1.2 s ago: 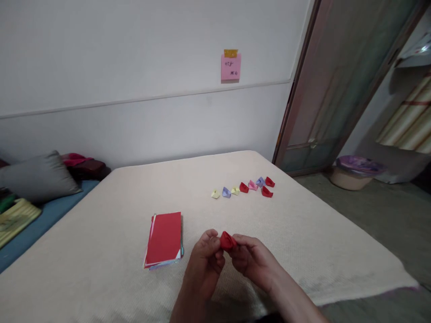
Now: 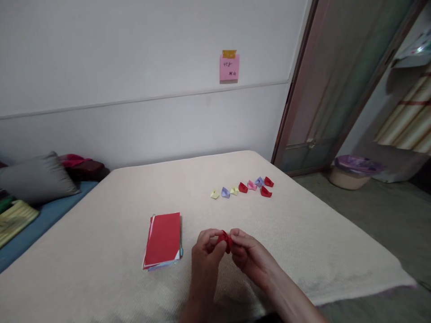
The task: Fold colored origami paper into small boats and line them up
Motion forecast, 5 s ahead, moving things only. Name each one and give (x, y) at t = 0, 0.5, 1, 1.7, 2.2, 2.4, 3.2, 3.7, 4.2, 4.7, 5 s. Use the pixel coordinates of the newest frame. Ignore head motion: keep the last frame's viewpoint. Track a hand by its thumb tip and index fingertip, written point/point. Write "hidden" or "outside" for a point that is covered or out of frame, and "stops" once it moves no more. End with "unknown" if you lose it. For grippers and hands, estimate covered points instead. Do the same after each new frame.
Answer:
left hand: (226, 241)/(224, 235) (220, 237)/(223, 235) (223, 247)/(221, 235) (220, 242)/(222, 237) (223, 242)/(229, 240) (225, 242)/(231, 240) (218, 240)/(224, 244) (218, 241)/(225, 241) (221, 241)/(229, 240) (221, 241)/(228, 245) (224, 243)/(231, 243)
right hand: (230, 236)/(235, 237) (231, 236)/(234, 236) (230, 237)/(233, 237) (230, 237)/(232, 235) (234, 234)/(236, 231) (235, 234)/(237, 230) (232, 236)/(231, 233) (234, 231)/(228, 234) (231, 232)/(230, 237) (231, 232)/(226, 238) (230, 233)/(229, 240)

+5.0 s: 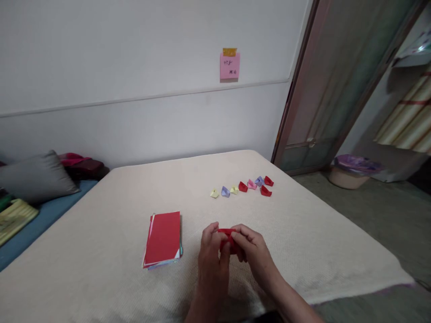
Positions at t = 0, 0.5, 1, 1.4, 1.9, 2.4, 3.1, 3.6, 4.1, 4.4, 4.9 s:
right hand: (231, 232)/(229, 238) (233, 238)/(231, 239) (234, 237)/(232, 239) (232, 234)/(229, 239) (234, 235)/(232, 228) (229, 243)/(225, 232) (232, 237)/(228, 239) (233, 239)/(227, 234) (234, 236)/(228, 234) stops

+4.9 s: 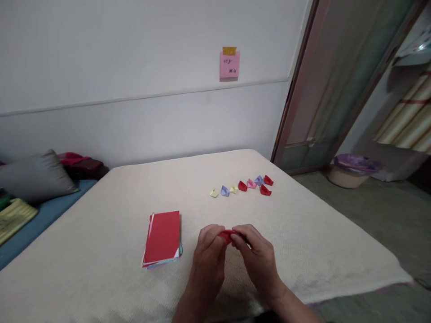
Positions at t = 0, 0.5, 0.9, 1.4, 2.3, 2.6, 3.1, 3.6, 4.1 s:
red origami paper boat: (226, 236) (226, 236) (227, 235) (227, 233) (223, 231) (222, 232) (224, 245) stops
left hand: (224, 243)/(233, 242) (223, 244)/(233, 239) (223, 243)/(231, 240) (219, 240)/(225, 243) (219, 237)/(223, 230) (217, 236)/(222, 235) (217, 233)/(224, 237) (222, 236)/(228, 240) (220, 235)/(228, 241)
right hand: (236, 235)/(230, 234) (233, 237)/(229, 242) (236, 235)/(234, 243) (238, 231)/(235, 237) (228, 238)/(224, 229) (226, 236)/(226, 233) (228, 232)/(228, 242) (229, 235)/(229, 245) (229, 237)/(227, 245)

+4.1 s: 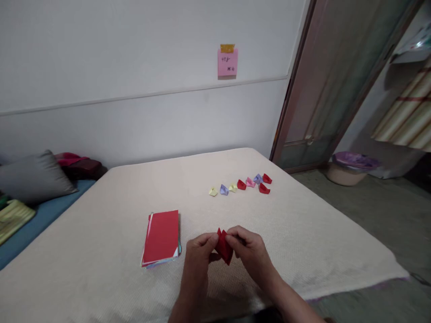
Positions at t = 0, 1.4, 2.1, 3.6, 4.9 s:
red origami paper boat: (224, 246) (223, 251) (224, 252) (226, 259) (224, 252)
left hand: (218, 234)/(227, 240) (221, 239)/(224, 246) (220, 239)/(224, 246) (224, 245)/(224, 256) (220, 238)/(222, 246)
right hand: (228, 236)/(226, 244) (227, 238)/(226, 249) (229, 239)/(229, 248) (228, 245)/(228, 253) (229, 238)/(229, 244)

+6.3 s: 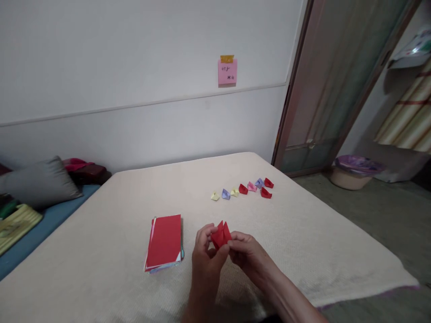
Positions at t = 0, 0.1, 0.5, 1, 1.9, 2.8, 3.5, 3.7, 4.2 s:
red origami paper boat: (221, 236) (220, 236) (224, 243) (226, 244) (222, 240) (220, 242) (224, 242) (227, 241) (221, 241)
left hand: (228, 244)/(220, 230) (225, 243)/(218, 232) (226, 247)/(224, 242) (231, 248)/(220, 230) (214, 240)/(211, 234) (212, 239)/(209, 235) (212, 243)/(214, 236) (219, 245)/(224, 240) (215, 242)/(212, 234)
right hand: (227, 243)/(226, 242) (226, 244)/(225, 245) (233, 243)/(228, 222) (234, 245)/(234, 239) (231, 245)/(234, 239) (232, 236)/(232, 239) (229, 244)/(234, 243) (230, 241)/(235, 245) (227, 244)/(230, 238)

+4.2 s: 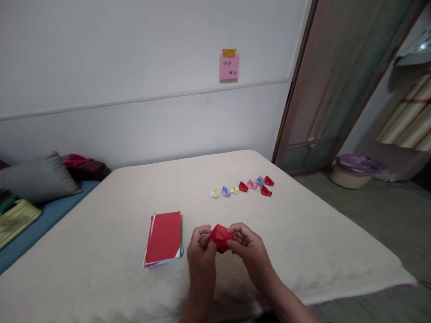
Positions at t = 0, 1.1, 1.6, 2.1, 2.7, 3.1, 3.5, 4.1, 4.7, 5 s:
red origami paper boat: (220, 238) (226, 238) (225, 239) (226, 242) (228, 245) (228, 246) (227, 255) stops
left hand: (214, 239)/(211, 231) (221, 241)/(222, 232) (223, 240)/(219, 239) (227, 241)/(227, 241) (223, 239)/(229, 251) (223, 237)/(227, 251) (224, 241)/(224, 251) (226, 246)/(228, 254) (226, 246)/(227, 255) (224, 241)/(223, 258)
right hand: (227, 242)/(229, 235) (232, 238)/(233, 237) (232, 238)/(233, 236) (230, 240)/(231, 239) (230, 244)/(228, 243) (229, 244)/(228, 244) (233, 251)/(228, 244) (230, 247)/(228, 232) (230, 241)/(229, 240) (230, 238)/(228, 245)

